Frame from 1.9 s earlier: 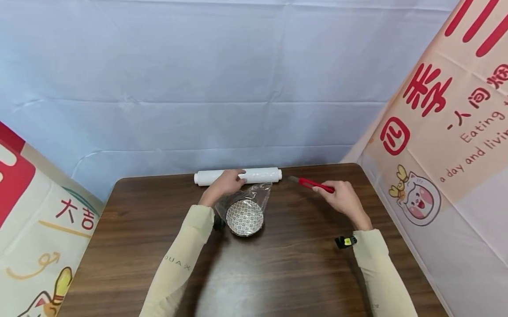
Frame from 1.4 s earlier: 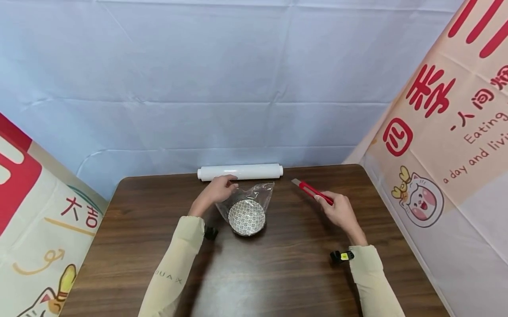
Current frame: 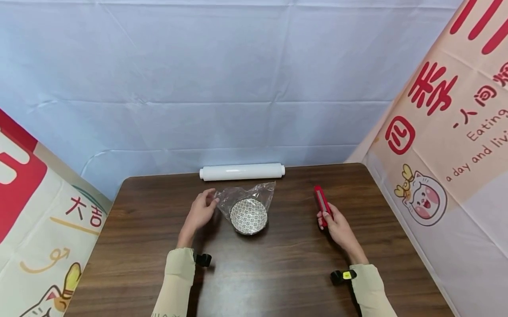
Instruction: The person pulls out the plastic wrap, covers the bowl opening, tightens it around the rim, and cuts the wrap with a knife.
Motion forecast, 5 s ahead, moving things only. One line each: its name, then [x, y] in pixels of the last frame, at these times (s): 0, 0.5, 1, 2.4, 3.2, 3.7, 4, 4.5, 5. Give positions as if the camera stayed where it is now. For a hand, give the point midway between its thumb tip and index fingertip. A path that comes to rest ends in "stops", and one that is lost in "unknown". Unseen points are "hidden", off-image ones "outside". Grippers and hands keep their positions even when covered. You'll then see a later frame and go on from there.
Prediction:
left hand: [223, 193] [225, 197] [222, 195] [226, 187] [240, 186] [238, 188] [237, 185] [237, 184] [240, 193]
right hand: [328, 207] [328, 211] [331, 211] [311, 189] [261, 184] [264, 183] [261, 175] [263, 188] [265, 186]

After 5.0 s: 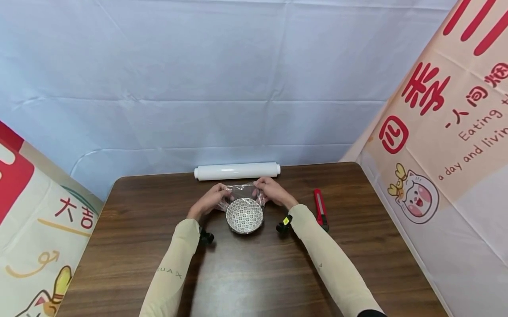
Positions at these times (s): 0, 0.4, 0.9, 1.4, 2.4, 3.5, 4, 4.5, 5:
clear plastic wrap sheet: [243, 199] [243, 200] [243, 201] [244, 202] [243, 210] stops
left hand: [236, 192] [235, 192] [220, 183] [244, 196] [241, 194] [240, 198] [237, 204] stops
right hand: [260, 185] [263, 188] [276, 175] [256, 198] [259, 195] [259, 198] [259, 202] [259, 203] [262, 207]

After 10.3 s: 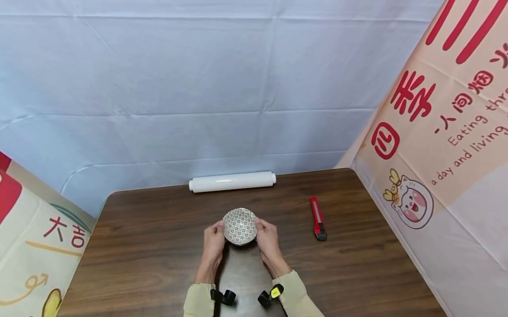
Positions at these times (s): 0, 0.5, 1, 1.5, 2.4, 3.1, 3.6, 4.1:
right hand: [260, 220] [269, 216] [265, 222] [263, 219] [265, 231] [260, 217] [262, 213] [260, 216]

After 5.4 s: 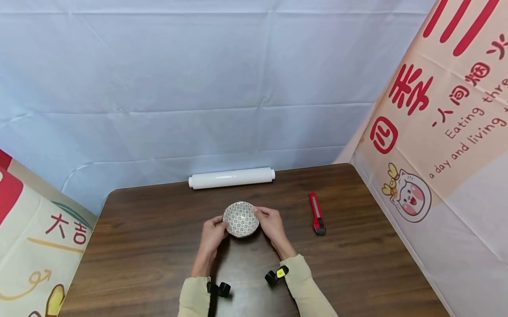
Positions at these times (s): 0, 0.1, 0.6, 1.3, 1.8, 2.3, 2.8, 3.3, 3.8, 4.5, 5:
left hand: [233, 219] [233, 219] [234, 208] [242, 203] [241, 203] [240, 202] [242, 201] [239, 200] [226, 203] [230, 208] [231, 204]

